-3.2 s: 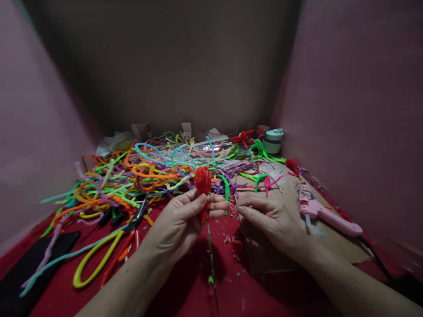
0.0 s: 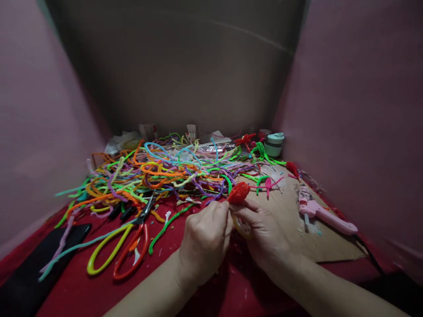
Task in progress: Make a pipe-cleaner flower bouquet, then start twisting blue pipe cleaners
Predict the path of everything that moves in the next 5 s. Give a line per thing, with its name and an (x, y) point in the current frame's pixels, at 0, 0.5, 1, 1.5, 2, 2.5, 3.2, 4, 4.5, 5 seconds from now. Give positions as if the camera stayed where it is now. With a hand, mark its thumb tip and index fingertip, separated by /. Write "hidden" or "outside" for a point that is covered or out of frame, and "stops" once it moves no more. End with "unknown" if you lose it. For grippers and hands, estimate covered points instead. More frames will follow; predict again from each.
red pipe-cleaner flower with stem: (231, 206) (228, 208) (221, 201) (230, 205) (229, 204) (234, 218) (237, 209) (233, 206) stops
left hand: (230, 215)/(237, 213) (230, 207)/(230, 211) (223, 198)/(221, 205) (232, 207)/(234, 211) (229, 202)/(229, 215) (234, 210)/(233, 224) (238, 211)/(234, 220) (225, 213)/(237, 202) (229, 215)/(236, 210) (234, 205)/(234, 208)
right hand: (232, 207)/(227, 197) (235, 210)/(236, 203) (236, 211)/(238, 211) (232, 203)/(233, 202) (231, 205)/(231, 202) (237, 218)/(235, 211) (238, 209)/(234, 201) (235, 207)/(230, 198) (238, 207)/(234, 201) (236, 203)/(232, 203)

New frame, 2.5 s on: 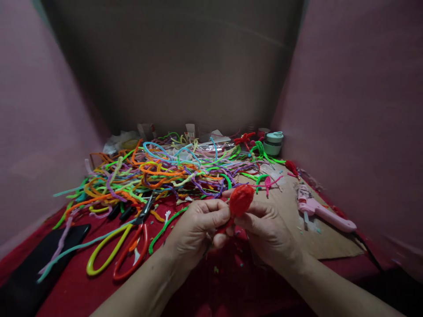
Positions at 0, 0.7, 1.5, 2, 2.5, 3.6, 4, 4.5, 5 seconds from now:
red pipe-cleaner flower with stem: (233, 217) (236, 207) (233, 204) (234, 204) (232, 203) (224, 196) (219, 194) (221, 191) (226, 193)
small yellowish tape roll: (241, 222) (244, 222) (247, 225) (244, 223) (244, 223) (235, 210) (233, 206) (236, 208) (240, 209)
left hand: (234, 209)/(233, 223) (238, 210)/(234, 218) (225, 212)/(237, 201) (229, 214)/(236, 208) (234, 204)/(233, 207) (226, 202)/(225, 211) (222, 195)/(219, 207) (220, 199)/(223, 201) (230, 201)/(229, 209)
right hand: (237, 216)/(235, 210) (238, 207)/(234, 200) (235, 206)/(229, 197) (238, 206)/(233, 199) (236, 202)/(232, 202) (227, 200)/(219, 193) (220, 197)/(214, 192) (225, 193)/(219, 186) (228, 193)/(222, 194)

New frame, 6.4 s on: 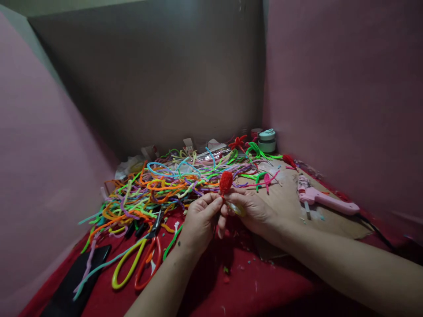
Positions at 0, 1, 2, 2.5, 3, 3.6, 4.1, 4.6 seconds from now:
left hand: (224, 199)/(226, 207) (224, 202)/(226, 213) (223, 202)/(225, 209) (225, 206)/(227, 209) (221, 202)/(219, 209) (224, 208)/(228, 204) (225, 205)/(228, 214) (222, 209)/(227, 214)

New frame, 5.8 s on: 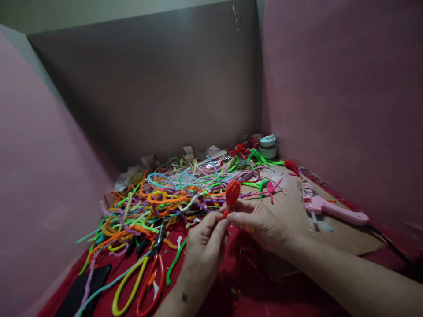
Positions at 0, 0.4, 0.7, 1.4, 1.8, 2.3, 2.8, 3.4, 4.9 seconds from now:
red pipe-cleaner flower with stem: (228, 209) (230, 212) (230, 210) (228, 209) (228, 208) (232, 212) (228, 210) (232, 209) (221, 198)
left hand: (229, 220)/(230, 230) (227, 222)/(232, 230) (227, 220)/(233, 228) (233, 220)/(235, 238) (229, 218)/(233, 232) (231, 223)/(238, 234) (227, 221)/(230, 231) (228, 221)/(235, 235) (219, 209)/(219, 204)
right hand: (230, 219)/(225, 213) (231, 220)/(222, 214) (231, 219)/(226, 214) (228, 215)/(225, 214) (228, 216)/(223, 214) (232, 221)/(225, 214) (229, 219)/(222, 213) (231, 218)/(228, 216) (222, 205)/(217, 208)

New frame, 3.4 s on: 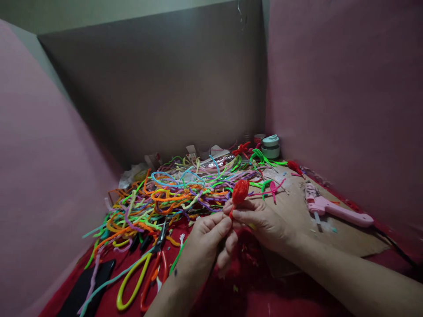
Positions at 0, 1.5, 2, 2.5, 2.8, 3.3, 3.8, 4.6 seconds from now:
red pipe-cleaner flower with stem: (235, 208) (224, 197) (225, 221) (226, 218) (227, 218) (232, 221) (227, 218) (233, 225)
scissors with yellow and red handles: (149, 265) (149, 265) (149, 265) (149, 265) (149, 265) (149, 265) (149, 265) (156, 257)
left hand: (231, 219)/(238, 234) (222, 208)/(222, 203) (224, 218)/(226, 217) (221, 216)/(219, 205) (212, 216)/(209, 209) (230, 218)/(237, 217) (208, 208)/(215, 219) (159, 267)/(163, 258)
right hand: (234, 217)/(231, 214) (225, 203)/(220, 206) (225, 235)/(223, 233) (226, 228)/(219, 234) (226, 226)/(218, 226) (226, 227)/(222, 236) (226, 224)/(224, 233) (232, 236)/(235, 236)

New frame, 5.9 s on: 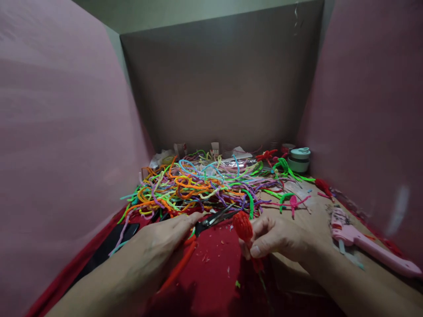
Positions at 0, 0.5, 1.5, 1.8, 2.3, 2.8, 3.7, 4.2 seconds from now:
red pipe-cleaner flower with stem: (249, 241) (249, 247) (253, 236) (252, 224) (251, 216) (249, 215) (254, 201) (254, 197)
scissors with yellow and red handles: (193, 236) (199, 242) (200, 237) (201, 235) (172, 241) (177, 226) (184, 218) (184, 218)
left hand: (185, 239)/(206, 218) (177, 253)/(211, 224) unknown
right hand: (255, 259)/(249, 256) (258, 267)/(249, 262) (259, 252)/(253, 251) (253, 233)/(249, 233) (250, 218)/(247, 221) (249, 218)/(248, 220) (252, 206)/(248, 205) (253, 205)/(249, 201)

